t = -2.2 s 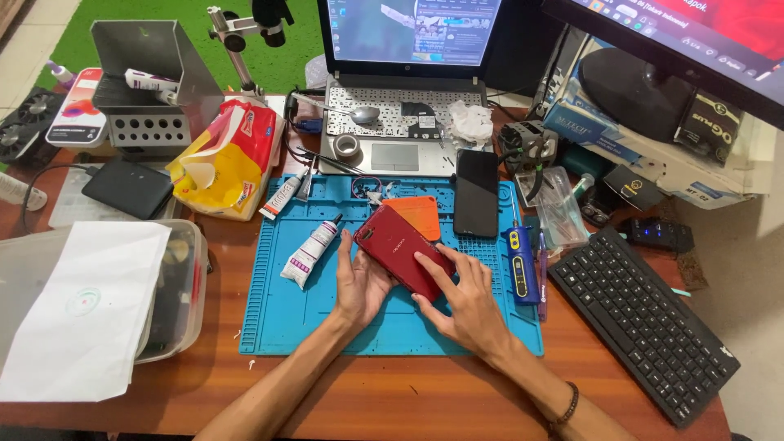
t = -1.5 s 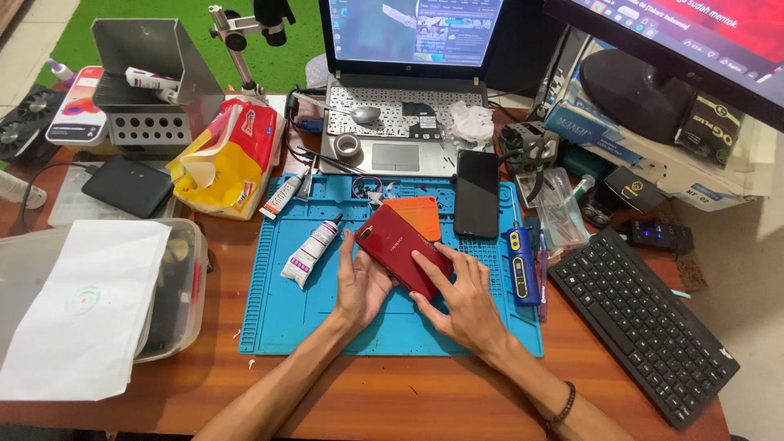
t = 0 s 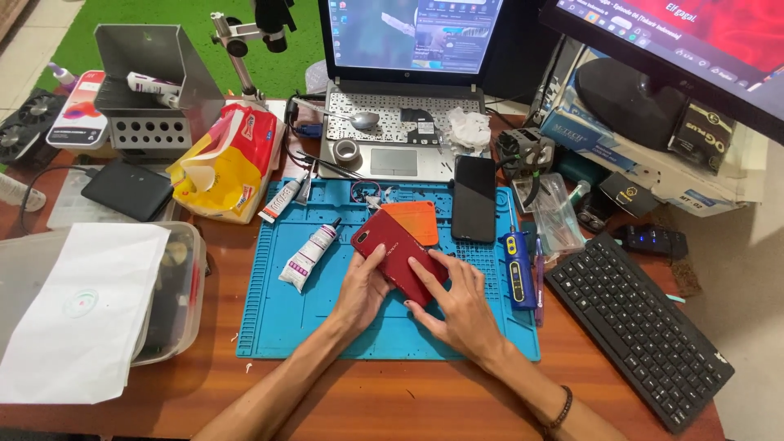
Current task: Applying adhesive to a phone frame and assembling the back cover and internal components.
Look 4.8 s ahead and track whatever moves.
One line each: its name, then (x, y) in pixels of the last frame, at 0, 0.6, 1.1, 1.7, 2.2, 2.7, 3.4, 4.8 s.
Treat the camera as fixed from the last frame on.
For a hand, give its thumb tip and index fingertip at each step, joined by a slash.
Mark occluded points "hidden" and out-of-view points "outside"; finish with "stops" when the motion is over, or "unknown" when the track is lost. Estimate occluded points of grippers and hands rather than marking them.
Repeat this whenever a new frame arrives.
red smartphone: (399, 258) (426, 257) (425, 261) (425, 268) (423, 268) (415, 255) stops
blue electric glue-remover tool: (519, 268) (519, 268) (519, 268) (519, 268) (519, 268) (519, 268) (517, 256) (489, 285)
left hand: (380, 248)/(383, 229) (399, 259)/(384, 209) (388, 250)/(384, 246) (393, 261)/(401, 245) (397, 268)/(413, 258) (404, 268)/(424, 257) (404, 272)/(427, 257) (402, 263)/(390, 276)
right hand: (410, 302)/(409, 260) (457, 273)/(444, 256) (452, 268)/(447, 269) (445, 277)/(443, 258) (455, 276)/(443, 271) (430, 280)/(418, 272) (494, 255)/(529, 232) (475, 297)/(473, 279)

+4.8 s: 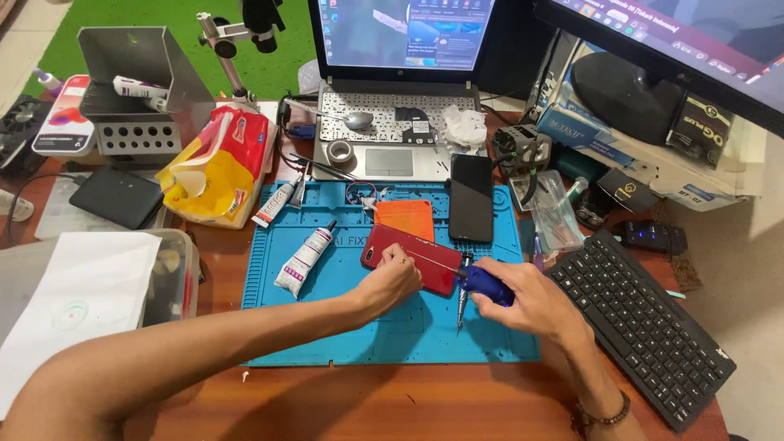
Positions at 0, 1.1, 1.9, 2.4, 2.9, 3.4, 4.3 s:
blue electric glue-remover tool: (486, 285) (491, 303) (491, 298) (487, 306) (490, 304) (503, 267) (452, 293)
left hand: (398, 264)/(387, 277) (413, 269)/(387, 281) (415, 267)/(389, 284) (413, 266)/(387, 283) (413, 267)/(388, 286) (417, 207)/(435, 232) (306, 203)/(367, 174)
right hand: (473, 298)/(470, 280) (480, 321)/(480, 295) (479, 318)/(479, 290) (478, 327)/(477, 299) (478, 323)/(476, 294) (483, 277)/(494, 247) (432, 304)/(441, 276)

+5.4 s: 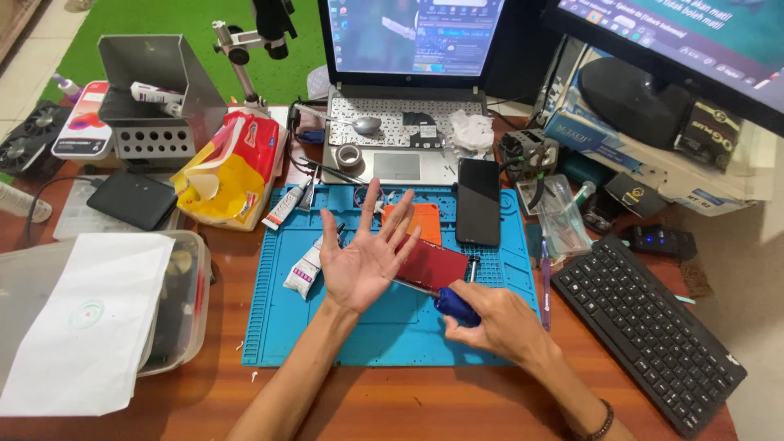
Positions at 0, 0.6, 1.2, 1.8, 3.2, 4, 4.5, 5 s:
blue electric glue-remover tool: (458, 307) (455, 303) (401, 301) (411, 327) (406, 316) (415, 305) (415, 306) (410, 312)
left hand: (318, 210)/(375, 181) (453, 274)/(465, 251) (422, 278)/(429, 277) (436, 310)/(443, 300) (423, 294)/(431, 276) (433, 302)/(430, 275) (435, 299)/(426, 268) (429, 300)/(421, 270)
right hand: (445, 321)/(448, 297) (448, 286)/(447, 283) (530, 216)/(472, 222) (574, 222)/(483, 193) (467, 246)/(474, 212) (471, 240)/(485, 227) (476, 237)/(488, 229) (478, 235)/(491, 229)

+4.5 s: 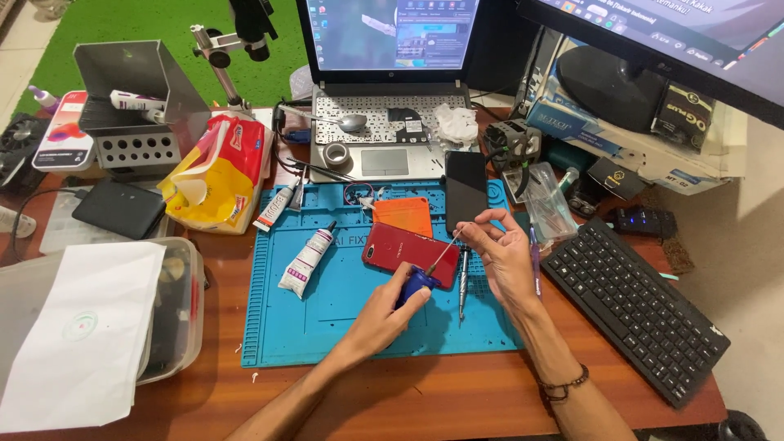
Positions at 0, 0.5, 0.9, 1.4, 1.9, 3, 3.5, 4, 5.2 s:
left hand: (429, 289)/(419, 260) (423, 290)/(414, 262) (425, 291)/(425, 267) (428, 291)/(426, 274) (421, 288)/(413, 260) (427, 291)/(426, 272) (424, 290)/(418, 257) (424, 291)/(421, 258) (426, 292)/(427, 279)

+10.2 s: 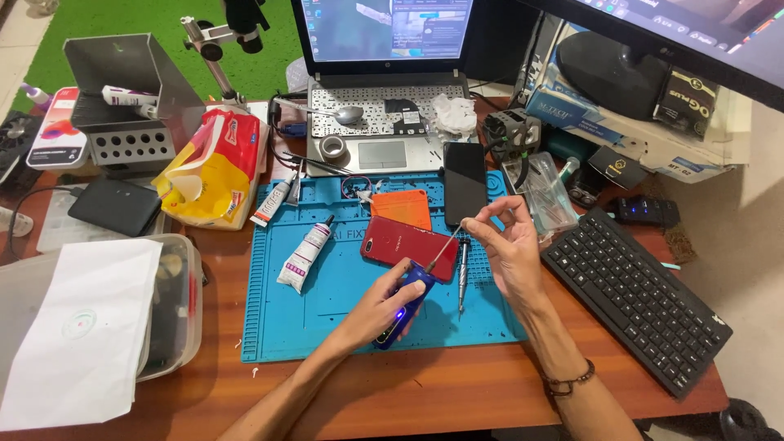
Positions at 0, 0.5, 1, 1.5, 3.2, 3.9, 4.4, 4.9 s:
blue electric glue-remover tool: (402, 306) (403, 306) (396, 299) (391, 286) (379, 281) (381, 285) (395, 284) (414, 279)
left hand: (419, 286)/(424, 279) (421, 283)/(425, 280) (413, 275)/(420, 268) (404, 267)/(387, 235) (395, 251)/(391, 251) (391, 248)/(388, 248) (399, 260)/(401, 251) (397, 265)/(395, 251)
right hand: (471, 223)/(493, 209) (472, 222)/(494, 207) (464, 229)/(481, 210) (435, 242)/(431, 249) outside/(659, 400) unknown

